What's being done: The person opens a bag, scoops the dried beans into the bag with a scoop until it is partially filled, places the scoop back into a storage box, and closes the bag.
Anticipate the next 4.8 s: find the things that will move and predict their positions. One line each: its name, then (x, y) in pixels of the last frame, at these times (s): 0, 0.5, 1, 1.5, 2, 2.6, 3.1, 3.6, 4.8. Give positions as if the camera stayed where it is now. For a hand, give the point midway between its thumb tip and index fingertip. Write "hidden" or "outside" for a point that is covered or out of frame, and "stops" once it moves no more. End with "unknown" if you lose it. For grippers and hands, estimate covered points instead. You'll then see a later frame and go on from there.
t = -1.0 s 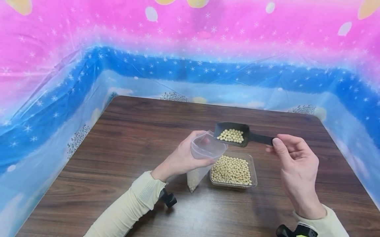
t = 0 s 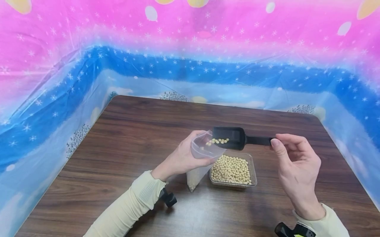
black plastic scoop: (239, 138) (250, 136) (256, 162) (248, 164) (246, 165) (253, 158) (259, 146) (246, 141) (250, 141)
right hand: (268, 138) (280, 140) (264, 148) (264, 153) (262, 157) (268, 155) (280, 146) (271, 138) (282, 138)

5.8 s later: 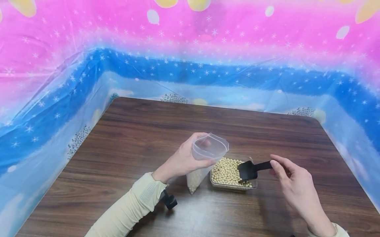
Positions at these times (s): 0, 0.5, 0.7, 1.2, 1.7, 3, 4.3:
black plastic scoop: (252, 169) (248, 169) (246, 170) (245, 170) (254, 161) (243, 140) (245, 139)
right hand: (263, 157) (264, 162) (261, 164) (258, 166) (268, 160) (266, 140) (270, 138)

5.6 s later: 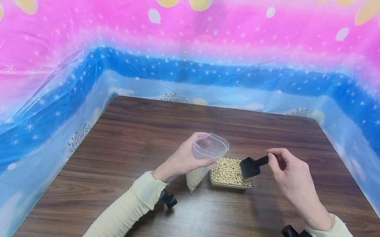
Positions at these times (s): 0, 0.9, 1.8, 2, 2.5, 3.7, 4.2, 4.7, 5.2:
black plastic scoop: (254, 166) (244, 168) (248, 164) (254, 161) (264, 147) (245, 138) (246, 138) (242, 141) (254, 162)
right hand: (261, 152) (260, 160) (262, 161) (266, 158) (278, 149) (269, 139) (272, 137) (269, 139) (268, 149)

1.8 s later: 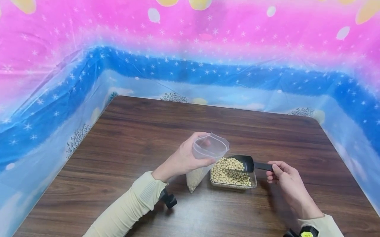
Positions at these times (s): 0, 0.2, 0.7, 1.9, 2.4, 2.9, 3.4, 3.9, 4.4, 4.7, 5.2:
black plastic scoop: (248, 164) (254, 161) (264, 147) (245, 138) (246, 137) (243, 141) (255, 162) (248, 170) (243, 169) (244, 169) (250, 162)
right hand: (262, 161) (267, 158) (279, 148) (269, 138) (272, 137) (270, 138) (268, 149) (260, 157) (257, 162) (258, 162) (263, 160)

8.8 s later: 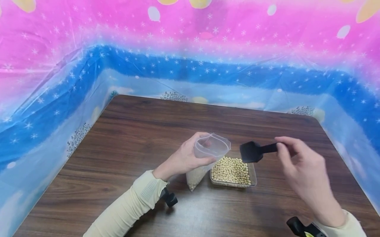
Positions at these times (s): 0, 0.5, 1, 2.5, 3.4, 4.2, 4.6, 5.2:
black plastic scoop: (256, 151) (251, 162) (243, 165) (259, 156) (253, 139) (249, 137) stops
right hand: (271, 141) (258, 149) (258, 156) (271, 155) (272, 139) (270, 134) stops

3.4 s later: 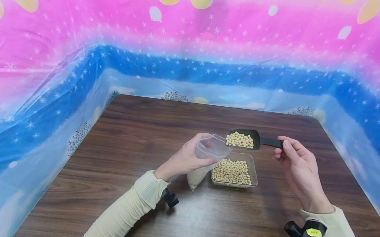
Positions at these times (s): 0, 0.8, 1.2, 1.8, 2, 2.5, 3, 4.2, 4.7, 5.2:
black plastic scoop: (254, 140) (250, 138) (250, 137) (249, 137) (249, 137) (253, 138) (255, 168) (243, 172) (249, 164) (264, 155)
right hand: (273, 139) (271, 135) (272, 134) (273, 134) (273, 134) (278, 134) (256, 154) (257, 164) (261, 163) (276, 155)

